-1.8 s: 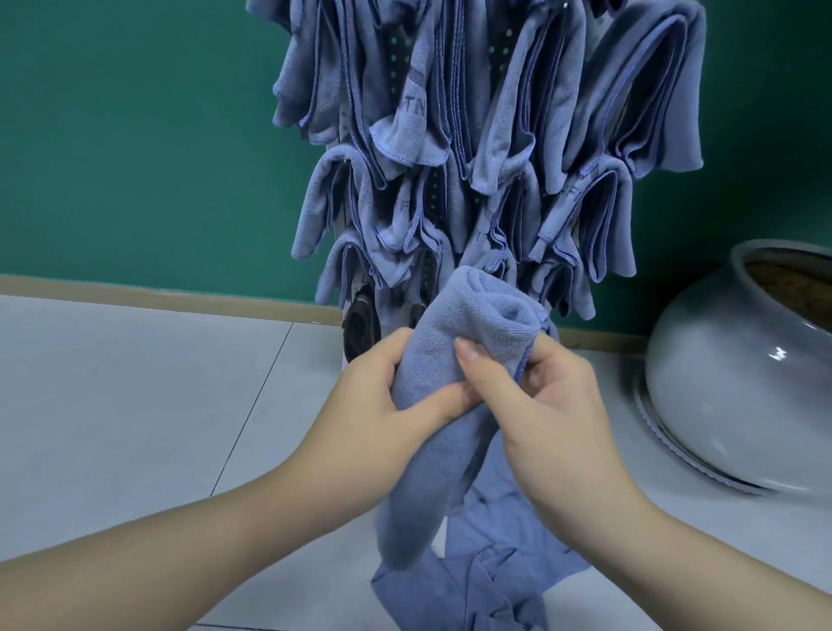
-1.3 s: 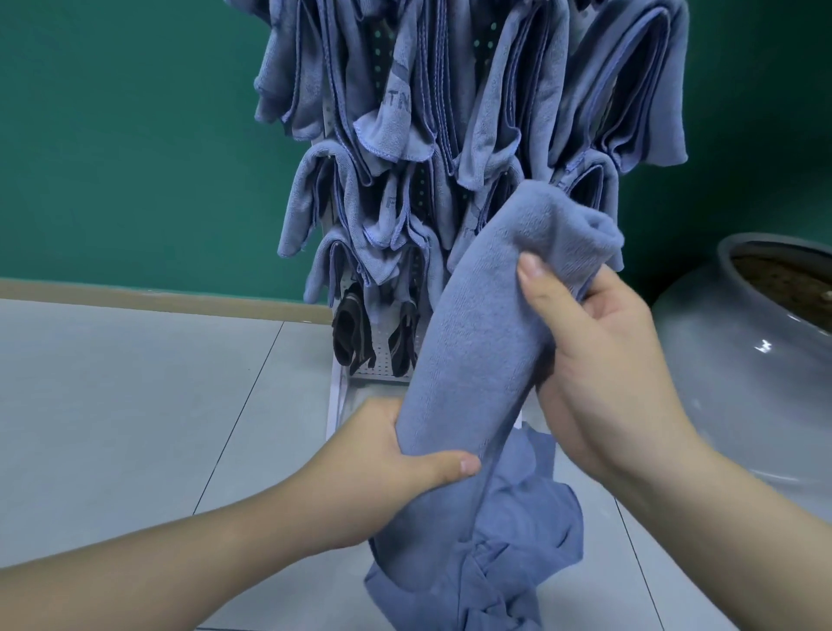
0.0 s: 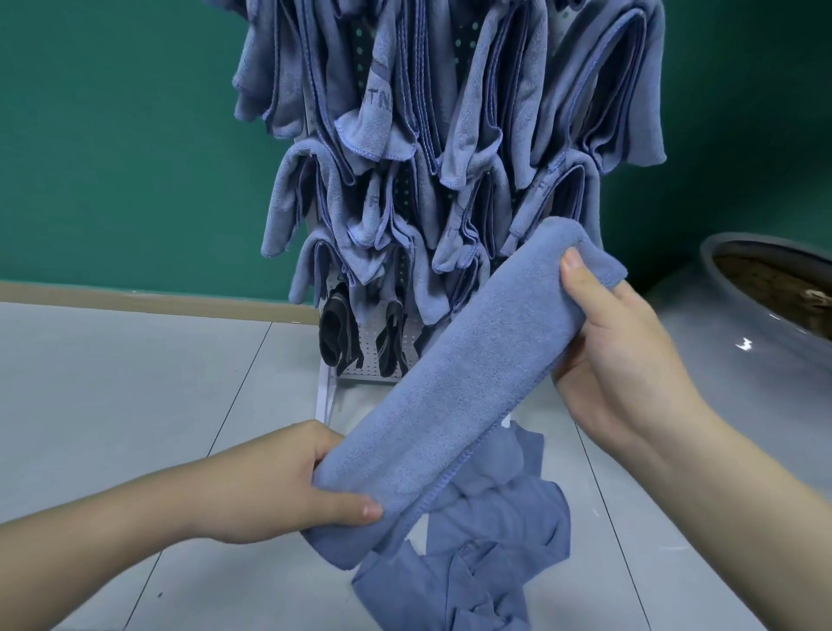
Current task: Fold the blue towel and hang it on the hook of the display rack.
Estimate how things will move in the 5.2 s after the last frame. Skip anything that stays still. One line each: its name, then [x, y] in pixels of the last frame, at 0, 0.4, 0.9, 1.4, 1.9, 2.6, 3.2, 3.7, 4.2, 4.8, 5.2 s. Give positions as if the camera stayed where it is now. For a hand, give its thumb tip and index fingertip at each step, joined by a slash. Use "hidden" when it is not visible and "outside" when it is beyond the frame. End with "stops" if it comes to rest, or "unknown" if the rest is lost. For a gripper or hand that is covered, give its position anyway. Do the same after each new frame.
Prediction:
blue towel: [462, 390] [425, 392] [366, 415] [361, 379] outside hidden hidden outside outside outside outside
left hand: [381, 514]/[363, 522] [423, 443]/[425, 400] [397, 374]/[423, 361] [389, 354]/[416, 332] outside outside outside outside outside outside outside
right hand: [567, 256]/[537, 250] [493, 284]/[467, 282] [480, 289]/[453, 297] [496, 267]/[471, 272] [462, 164]/[513, 18] outside outside outside outside outside outside

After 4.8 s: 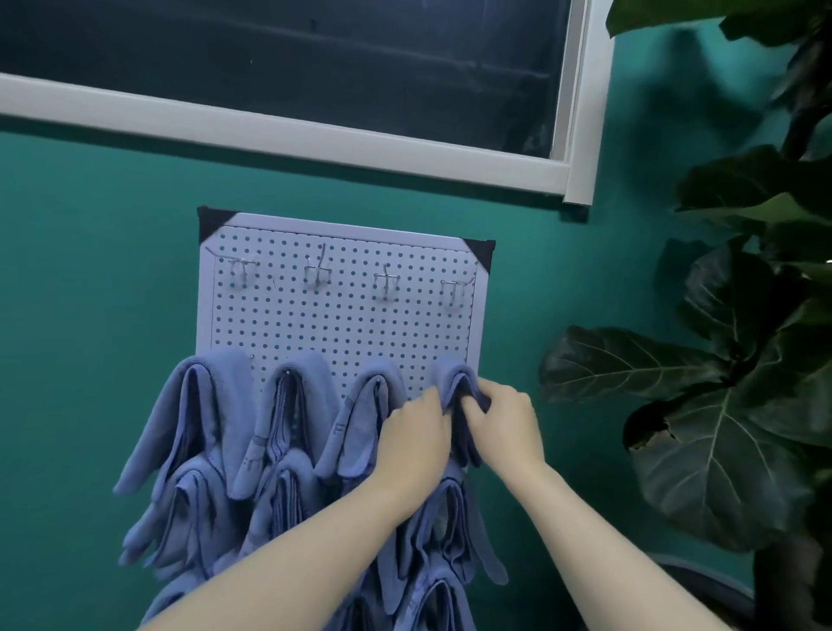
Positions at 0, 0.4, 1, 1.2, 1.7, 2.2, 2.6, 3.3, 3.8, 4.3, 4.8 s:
blue towel: [456, 397] [447, 414] hidden hidden hidden hidden hidden [418, 535] [418, 535] hidden hidden
left hand: [446, 402]/[436, 412] [426, 474]/[432, 460] outside outside outside outside outside outside outside outside outside
right hand: [470, 396]/[473, 418] [470, 440]/[462, 472] outside outside outside outside outside outside outside outside outside

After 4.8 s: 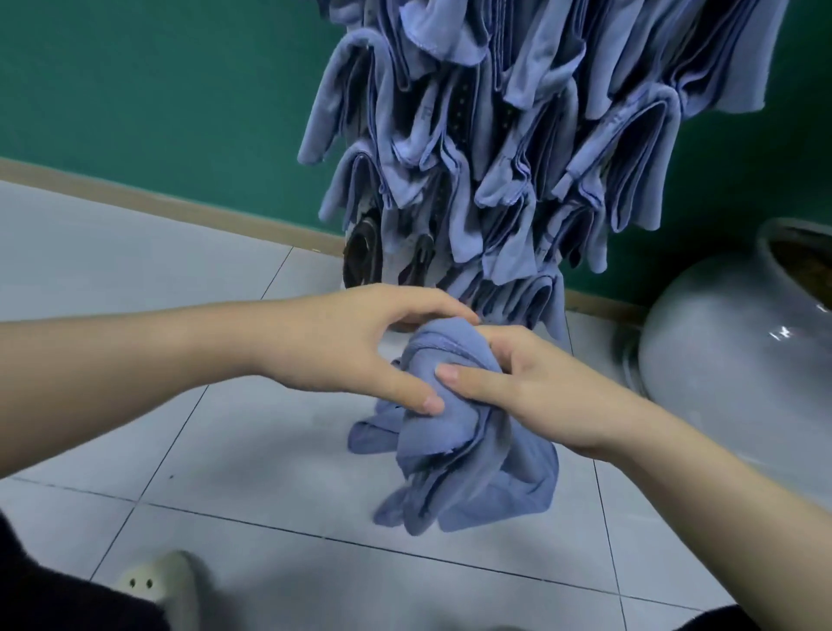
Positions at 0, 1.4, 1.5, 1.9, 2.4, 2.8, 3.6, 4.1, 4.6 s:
blue towel: [449, 410] [444, 382] [441, 387] [433, 381] [439, 350] [436, 336] [446, 358] [430, 314] [442, 326]
left hand: [439, 406]/[473, 335] [451, 303]/[394, 380] [458, 337]/[367, 378] [458, 334]/[427, 354] [384, 252]/[414, 277] [352, 220]/[383, 253] [380, 237]/[409, 272] [297, 190]/[337, 218] [307, 199]/[337, 232]
right hand: [441, 367]/[427, 373] [468, 311]/[433, 332] [478, 304]/[441, 323] [464, 318]/[428, 322] [508, 293]/[483, 317] [524, 293]/[512, 327] [525, 293]/[546, 333] [596, 262]/[557, 285] [570, 265]/[541, 273]

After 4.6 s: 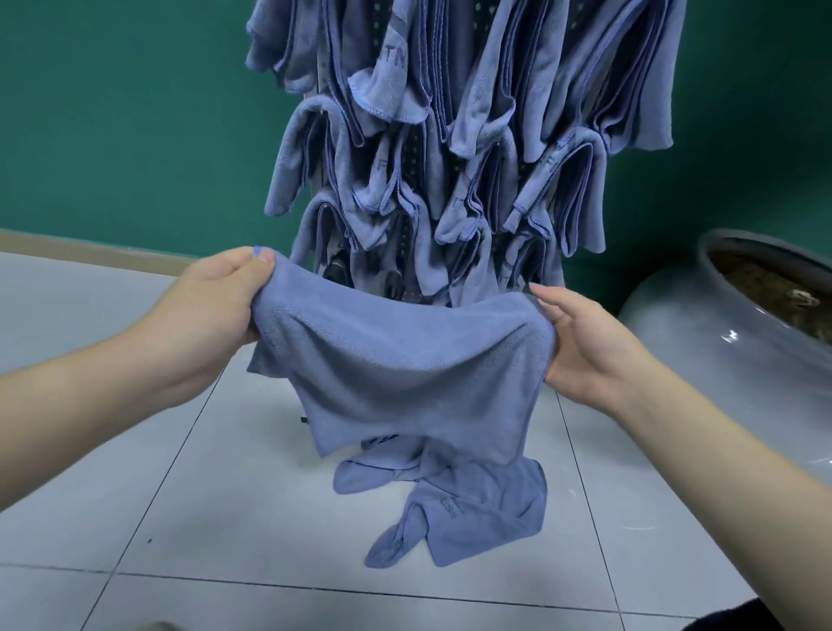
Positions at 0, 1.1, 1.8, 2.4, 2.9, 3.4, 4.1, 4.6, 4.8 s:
blue towel: [406, 364] [389, 340] [394, 378] [399, 428] [407, 406] [418, 386] [433, 366] [418, 396] [411, 390]
left hand: [271, 254]/[303, 282] [270, 240]/[265, 269] [274, 303]/[263, 303] [394, 348]/[387, 354] [382, 371]/[440, 344] [400, 364]/[394, 353] [393, 326]/[358, 343] [406, 332]/[384, 288] [407, 373]/[409, 338]
right hand: [524, 294]/[499, 302] [532, 281]/[527, 289] [523, 317]/[527, 305] [428, 353]/[420, 369] [431, 338]/[414, 343] [477, 290]/[452, 311] [522, 271]/[516, 314] [485, 282]/[444, 306] [459, 300]/[435, 333]

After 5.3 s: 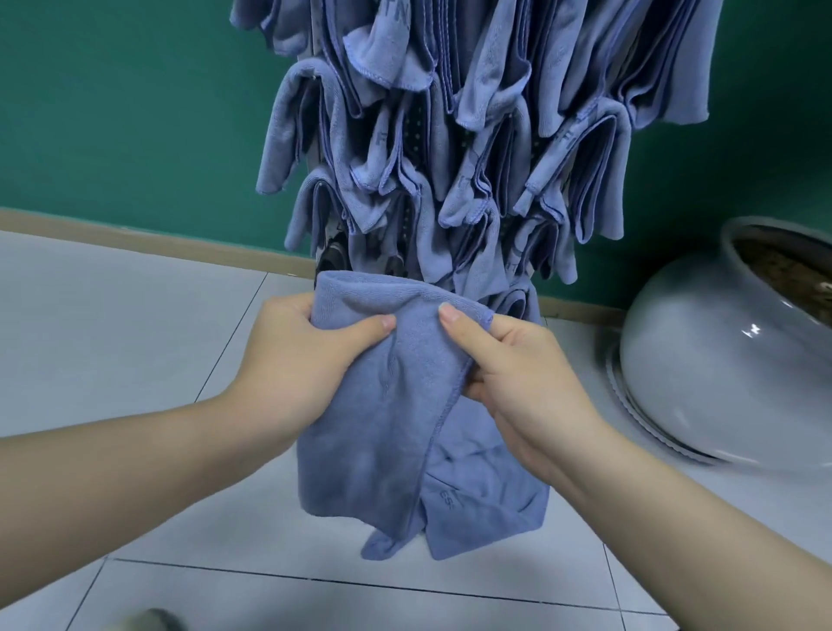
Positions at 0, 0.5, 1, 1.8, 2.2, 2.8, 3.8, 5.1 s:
blue towel: [383, 403] [443, 357] [412, 382] [391, 398] [391, 403] [420, 353] [472, 351] [378, 379]
left hand: [394, 318]/[385, 312] [394, 386]/[434, 327] [406, 338]/[421, 322] [417, 328]/[412, 323] [399, 301]/[381, 309] [458, 405]/[451, 353] [455, 427]/[468, 364] [355, 354]/[362, 287]
right hand: [445, 314]/[423, 328] [479, 286]/[458, 308] [448, 300]/[420, 305] [444, 305]/[401, 319] [449, 284]/[385, 301] [463, 272]/[419, 262] [562, 237]/[519, 235] [426, 362]/[392, 288]

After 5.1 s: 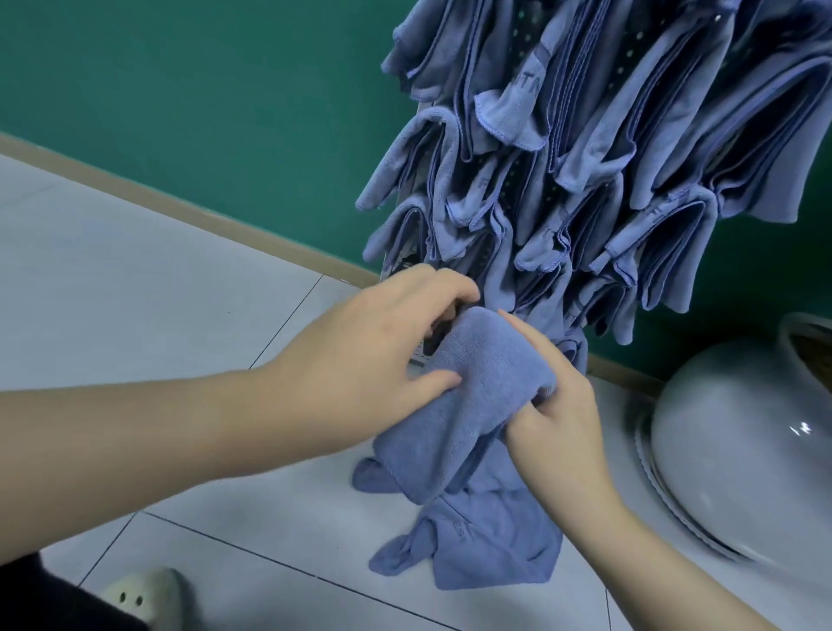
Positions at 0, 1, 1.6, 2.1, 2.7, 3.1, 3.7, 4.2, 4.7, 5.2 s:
blue towel: [465, 397] [503, 394] [703, 181] hidden hidden outside outside outside hidden hidden
left hand: [456, 371]/[476, 314] [479, 390]/[499, 356] [569, 214]/[594, 152] outside unknown
right hand: [503, 391]/[488, 319] [496, 390]/[474, 374] [656, 261]/[673, 246] outside outside outside outside outside [548, 305]/[538, 282] [484, 536]/[487, 519]

